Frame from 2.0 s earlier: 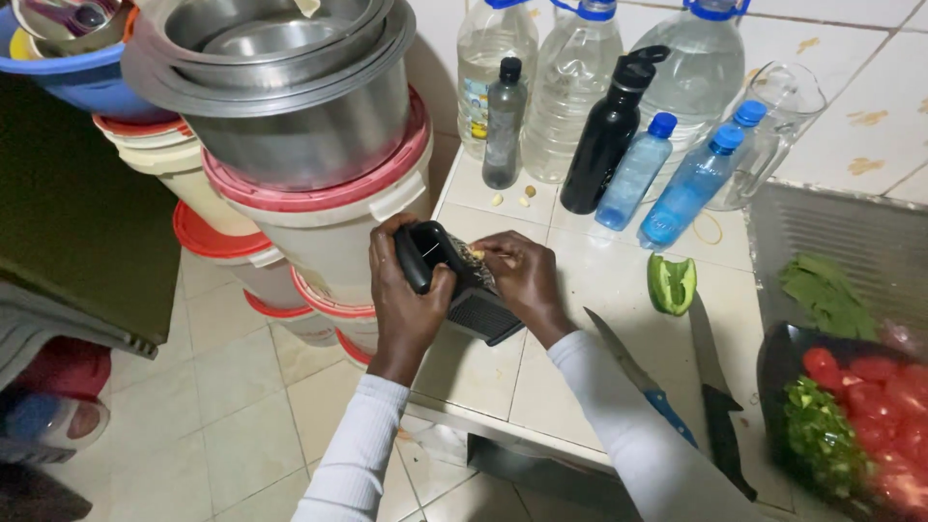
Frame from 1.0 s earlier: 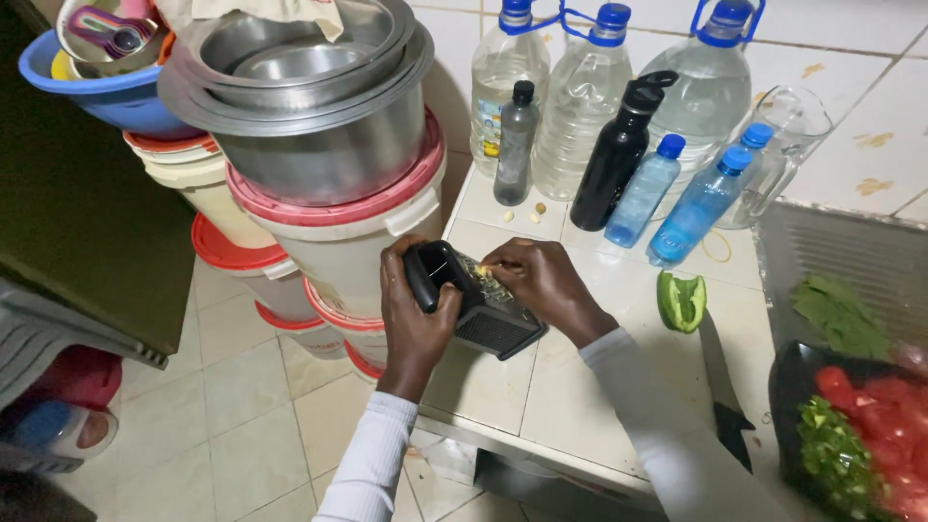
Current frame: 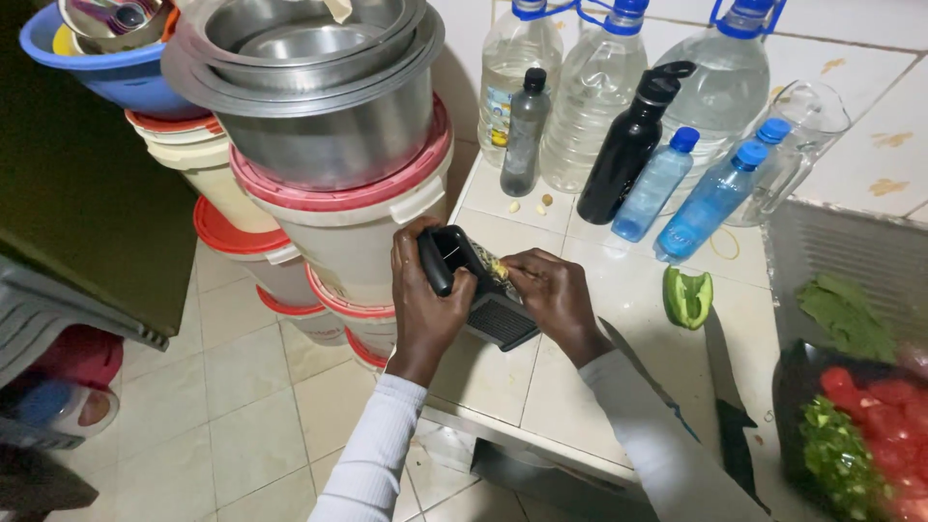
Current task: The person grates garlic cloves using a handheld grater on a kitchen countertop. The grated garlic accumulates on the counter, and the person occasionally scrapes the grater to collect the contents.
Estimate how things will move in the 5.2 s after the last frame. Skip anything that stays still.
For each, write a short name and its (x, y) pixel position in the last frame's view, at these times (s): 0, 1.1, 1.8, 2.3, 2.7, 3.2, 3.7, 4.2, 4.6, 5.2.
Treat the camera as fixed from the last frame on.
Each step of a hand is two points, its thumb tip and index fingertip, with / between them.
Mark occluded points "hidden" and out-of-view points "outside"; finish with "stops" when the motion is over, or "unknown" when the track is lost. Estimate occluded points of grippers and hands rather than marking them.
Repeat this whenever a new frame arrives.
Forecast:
yellowish garlic clove: (500, 270) (510, 283) (517, 291) (494, 269) (499, 269) (509, 274) (493, 268) (490, 269) (501, 275) (511, 276)
left hand: (464, 275)/(439, 222) (464, 277)/(435, 224) (456, 273)/(427, 222) (458, 273)/(429, 223) (455, 276)/(427, 225) (455, 278)/(426, 228) (455, 278)/(428, 228) (455, 280)/(429, 230) (455, 280)/(427, 229) (445, 280)/(418, 234)
right hand: (509, 273)/(498, 263) (524, 296)/(509, 286) (519, 292)/(512, 283) (497, 272)/(489, 258) (506, 277)/(496, 260) (522, 280)/(511, 270) (512, 278)/(490, 259) (507, 284)/(486, 268) (517, 289)/(498, 290) (512, 277)/(511, 267)

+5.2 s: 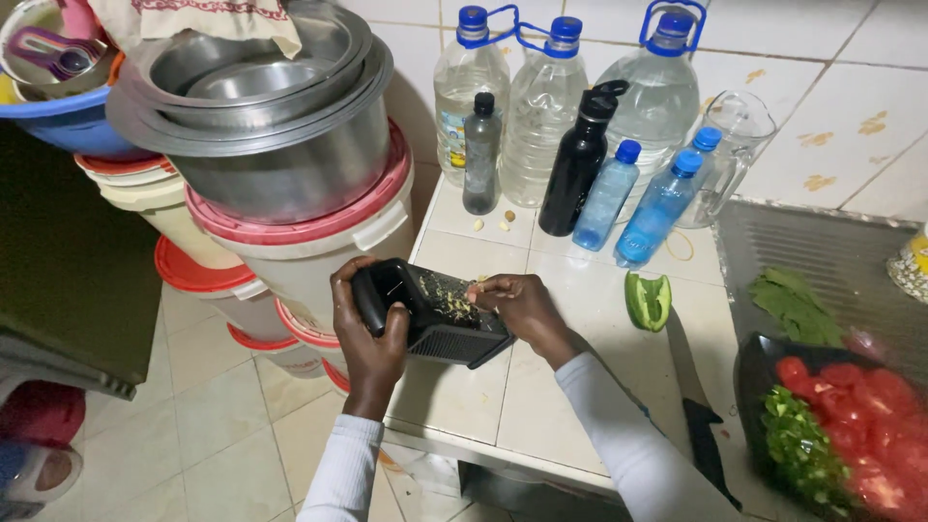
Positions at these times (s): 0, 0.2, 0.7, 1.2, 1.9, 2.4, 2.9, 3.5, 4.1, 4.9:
black box grater: (432, 312) (413, 304) (379, 300) (411, 295) (406, 298) (410, 314) (419, 315) (415, 314) (418, 314) (425, 312)
peeled white garlic clove: (477, 225) (477, 225) (477, 225) (469, 250) (456, 287) (427, 288) (460, 293) (425, 278) (439, 286) (456, 297)
left hand: (401, 306)/(371, 263) (366, 296)/(326, 253) (337, 290)/(298, 245) (373, 301)/(349, 247) (374, 309)/(350, 255) (389, 310)/(364, 266) (400, 309)/(369, 262) (401, 306)/(369, 262) (400, 304)/(370, 257) (406, 299)/(376, 253)
right hand: (472, 297)/(471, 287) (483, 283)/(484, 271) (478, 313)/(490, 310) (478, 234)/(459, 217) (462, 292)/(457, 284) (433, 289)/(430, 277) (460, 294)/(459, 283) (424, 281)/(424, 269) (446, 295)/(438, 280) (461, 303)/(459, 292)

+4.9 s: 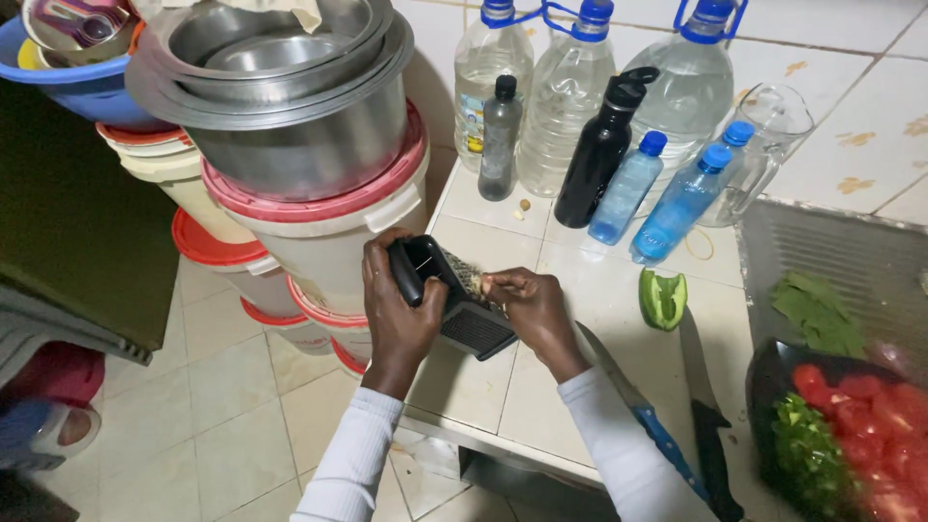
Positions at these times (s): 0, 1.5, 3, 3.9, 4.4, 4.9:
black box grater: (454, 297) (450, 307) (447, 296) (444, 299) (391, 259) (399, 268)
peeled white garlic clove: (481, 284) (489, 301) (479, 292) (475, 299) hidden hidden
left hand: (435, 283)/(407, 235) (421, 301)/(397, 253) (432, 289)/(401, 243) (424, 289)/(398, 246) (352, 251)/(308, 196) (362, 266)/(326, 211)
right hand: (486, 290)/(484, 279) (526, 313)/(495, 302) (494, 293)/(468, 286) (472, 321)/(460, 292) (523, 270)/(523, 261) (527, 245)/(524, 232)

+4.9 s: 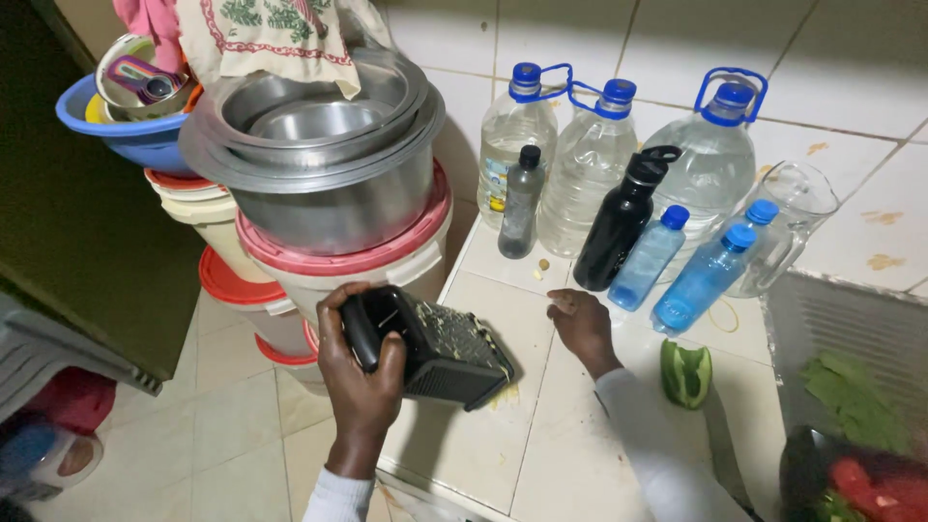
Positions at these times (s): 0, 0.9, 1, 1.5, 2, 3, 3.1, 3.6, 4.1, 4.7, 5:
black box grater: (429, 348) (447, 364) (445, 364) (446, 378) (454, 385) (453, 384) (456, 387) (452, 384) (460, 385) stops
small pale garlic clove: (538, 274) (510, 322) (491, 344) (478, 357) (485, 356) (487, 355) (500, 359) (481, 357) (494, 374) (493, 356) (498, 360)
left hand: (392, 344)/(363, 289) (407, 371)/(383, 316) (413, 368)/(388, 317) (426, 373)/(403, 327) (436, 376)/(409, 330) stops
right hand: (554, 314)/(552, 300) (513, 328)/(510, 316) (495, 354)/(493, 338) (478, 357)/(477, 345) (489, 359)/(489, 344) (502, 361)/(493, 339) (510, 365)/(504, 344) (501, 375)/(485, 351) (512, 377)/(506, 358) (501, 359)/(499, 344) (509, 364)/(500, 352)

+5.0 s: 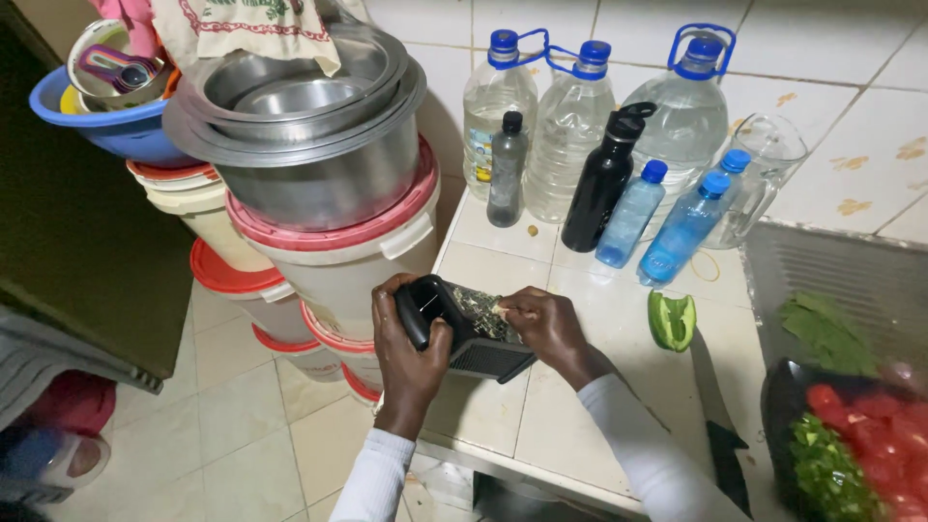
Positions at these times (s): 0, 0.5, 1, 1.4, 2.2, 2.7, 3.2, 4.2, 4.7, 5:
black box grater: (465, 328) (464, 332) (466, 333) (462, 332) (405, 311) (421, 317) (434, 316) (438, 345) (443, 339) (444, 338)
tan garlic clove: (532, 229) (532, 229) (532, 229) (532, 229) (532, 229) (532, 229) (498, 264) (451, 316) (483, 310) (478, 311)
left hand: (442, 324)/(416, 280) (448, 323)/(422, 280) (447, 324)/(422, 284) (444, 325)/(417, 283) (376, 309)/(340, 258) (385, 332)/(359, 275) (410, 327)/(383, 277) (417, 338)/(391, 293) (424, 332)/(395, 288) (424, 332)/(396, 286)
right hand: (508, 317)/(499, 306) (494, 318)/(481, 307) (506, 311)/(491, 301) (494, 314)/(479, 305) (514, 334)/(496, 332) (521, 246)/(518, 227) (504, 270)/(500, 263) (451, 314)/(450, 303) (490, 313)/(483, 304) (485, 311)/(478, 303)

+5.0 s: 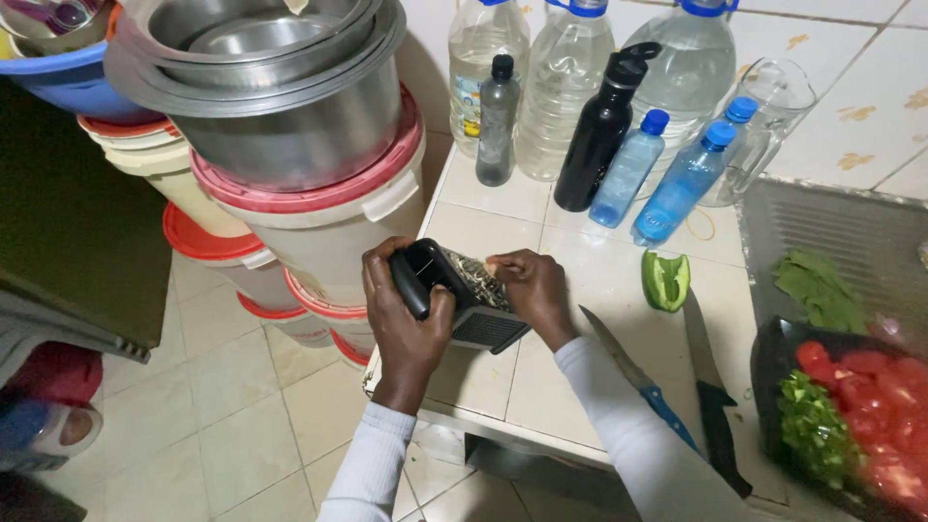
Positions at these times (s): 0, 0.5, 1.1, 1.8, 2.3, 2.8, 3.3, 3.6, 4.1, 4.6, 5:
tan garlic clove: (490, 268) (462, 257) (496, 276) (497, 262) (484, 257) (476, 260) (480, 263) (499, 273) (494, 268) (476, 256) (498, 275)
right hand: (496, 268)/(489, 260) (464, 259)/(464, 246) (495, 275)/(490, 265) (507, 272)/(501, 253) (485, 256)/(489, 270) (480, 261)/(483, 268) (483, 261)/(489, 273) (505, 271)/(508, 281) (497, 266)/(501, 279) (480, 255)/(480, 271) (500, 271)/(504, 287)

